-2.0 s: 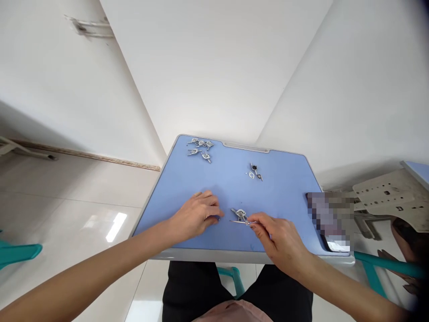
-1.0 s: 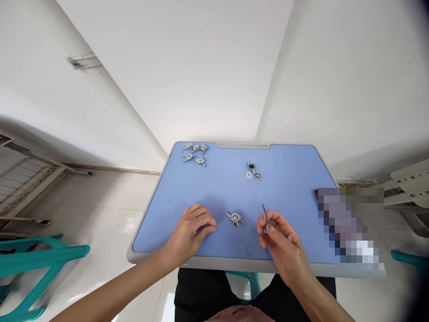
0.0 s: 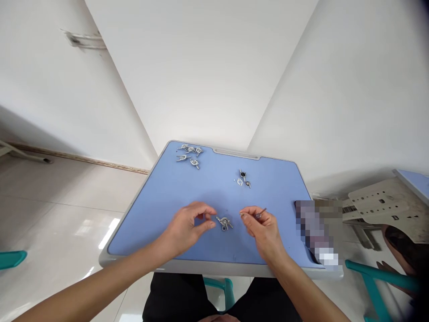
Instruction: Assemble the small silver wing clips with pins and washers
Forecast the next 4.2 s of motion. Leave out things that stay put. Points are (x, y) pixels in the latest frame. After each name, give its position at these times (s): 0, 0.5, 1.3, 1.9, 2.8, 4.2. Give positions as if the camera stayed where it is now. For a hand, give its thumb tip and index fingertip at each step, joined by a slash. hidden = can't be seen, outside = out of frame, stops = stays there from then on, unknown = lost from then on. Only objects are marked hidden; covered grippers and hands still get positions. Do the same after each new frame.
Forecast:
small clear-handled screwdriver: (259, 214) (232, 222) (253, 212) (235, 231) (227, 238) (232, 215)
right hand: (239, 214)/(236, 218) (233, 221)/(229, 224) (240, 211)/(238, 216) (232, 219)/(228, 221) (230, 222)/(224, 221) (257, 212)/(239, 217)

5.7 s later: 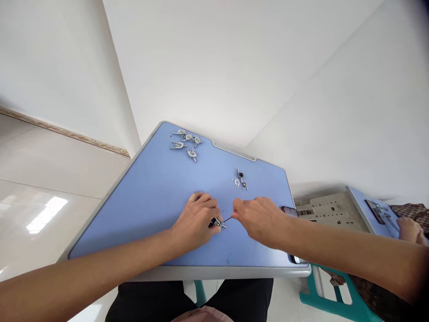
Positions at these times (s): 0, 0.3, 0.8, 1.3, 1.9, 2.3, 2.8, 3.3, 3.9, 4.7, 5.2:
small clear-handled screwdriver: (229, 218) (230, 220) (228, 221) (230, 222) (230, 222) (230, 222) (231, 222) (236, 226) (293, 193) (269, 190) (264, 193)
silver wing clip with washer: (217, 223) (218, 222) (217, 222) (218, 223) (217, 223) (217, 223) (216, 222) (215, 225) (208, 167) (194, 155) (194, 155)
silver wing clip body with black centre: (240, 174) (240, 174) (240, 174) (240, 174) (240, 174) (240, 174) (240, 174) (240, 174) (240, 174) (237, 176) (222, 198)
left hand: (216, 225)/(220, 223) (216, 225)/(219, 223) (216, 227)/(220, 223) (217, 227)/(221, 223) (217, 227)/(221, 224) (217, 225)/(220, 224) (216, 227)/(221, 224) (218, 231)/(219, 226) (209, 168)/(207, 170) (235, 176)/(243, 181) (219, 202)/(224, 201)
right hand: (239, 218)/(241, 216) (239, 223)/(237, 219) (236, 221)/(242, 218) (235, 220)/(241, 213) (239, 221)/(243, 217) (234, 225)/(244, 219) (235, 217)/(247, 218) (237, 212)/(243, 215) (298, 199)/(282, 200) (271, 197)/(265, 190) (260, 203)/(255, 199)

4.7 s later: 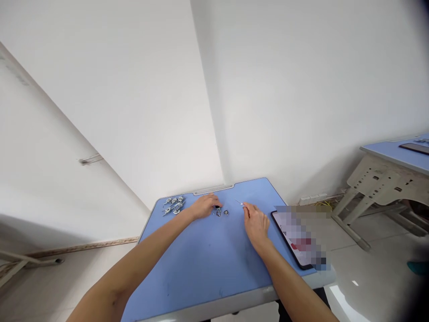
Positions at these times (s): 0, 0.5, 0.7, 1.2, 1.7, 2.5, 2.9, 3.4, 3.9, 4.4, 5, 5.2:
silver wing clip body with black centre: (217, 207) (207, 232) (207, 237) (205, 236) (205, 237) (205, 237) (205, 237) (205, 237) (205, 238) (205, 242) stops
small dark metal coil spring: (226, 212) (226, 212) (226, 212) (226, 212) (226, 212) (226, 212) (226, 212) (224, 211) (223, 213) (210, 231) (202, 239) (202, 241)
flat silver ring washer: (219, 213) (219, 213) (219, 213) (218, 215) (217, 219) (220, 219) (209, 218) (199, 232) stops
left hand: (212, 208)/(223, 208) (201, 237)/(208, 234) (200, 242)/(209, 233) (198, 243)/(205, 235) (195, 233)/(202, 229) (215, 219)/(220, 221) (209, 219)/(209, 221) (196, 233)/(201, 232) (201, 238)/(207, 242) (197, 248)/(200, 243) (196, 242)/(197, 248) (196, 242)/(197, 248)
right hand: (246, 209)/(243, 206) (242, 220)/(239, 218) (233, 219)/(230, 214) (219, 216)/(219, 218) (221, 220)/(220, 223) (224, 231)/(222, 238) (224, 223)/(223, 228) (225, 213)/(223, 212) (225, 213)/(222, 210) (211, 229)/(212, 230) (205, 238)/(205, 245) (205, 239)/(206, 245)

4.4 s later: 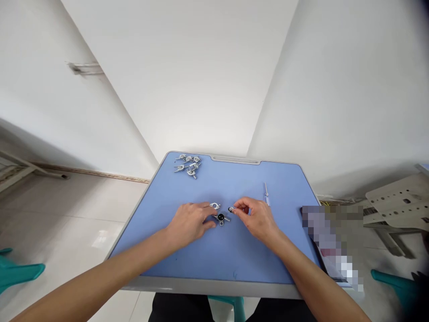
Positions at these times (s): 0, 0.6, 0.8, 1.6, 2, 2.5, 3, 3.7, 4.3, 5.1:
small dark metal coil spring: (231, 209) (223, 217) (222, 218) stops
flat silver ring washer: (215, 206) (215, 206) (215, 206) (215, 206) (215, 206) (215, 206) (215, 210) (215, 213) (210, 226) (224, 234)
left hand: (212, 222)/(216, 217) (212, 216)/(212, 222) (212, 215)/(212, 222) (213, 216)/(214, 224) (213, 215)/(214, 223) (207, 203)/(211, 201) (208, 204)/(215, 205) (209, 209)/(217, 214) (203, 220)/(211, 218) (196, 239)/(199, 240)
right hand: (233, 208)/(233, 210) (226, 217)/(224, 223) (226, 217)/(224, 223) (242, 217)/(237, 215) (241, 213)/(238, 216) (237, 209)/(235, 212) (237, 210)/(234, 212) (238, 209)/(234, 213) stops

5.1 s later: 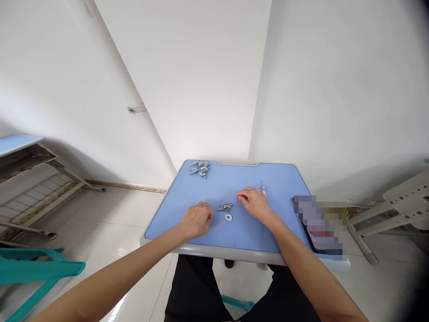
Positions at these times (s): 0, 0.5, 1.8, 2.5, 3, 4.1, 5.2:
flat silver ring washer: (229, 217) (294, 206) (267, 226) (235, 211) (229, 210) (231, 212) (227, 207)
left hand: (207, 220)/(210, 221) (217, 221)/(216, 222) (211, 215)/(211, 217) (221, 209)/(223, 206) (220, 204)/(226, 206) (221, 203)/(225, 204) (224, 212)/(226, 203)
right hand: (240, 197)/(236, 199) (296, 202)/(284, 198) (271, 226)/(267, 225) (237, 209)/(236, 212) (231, 207)/(226, 208) (231, 208)/(230, 211) (233, 202)/(232, 203)

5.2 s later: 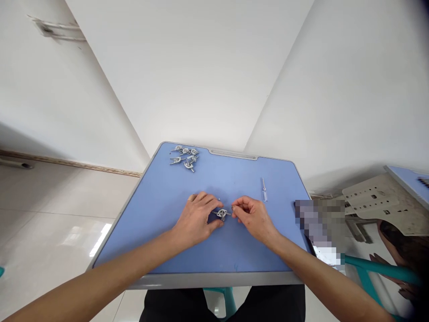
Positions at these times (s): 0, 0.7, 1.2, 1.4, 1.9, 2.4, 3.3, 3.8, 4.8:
left hand: (220, 220)/(222, 209) (220, 212)/(222, 213) (221, 212)/(221, 215) (220, 213)/(221, 214) stops
right hand: (233, 209)/(230, 210) (228, 211)/(224, 213) (235, 200)/(232, 200) (246, 196)/(242, 196) (236, 207)/(235, 209) (238, 210)/(236, 208) (229, 211)/(225, 214) (227, 208)/(223, 210) (230, 209)/(222, 210)

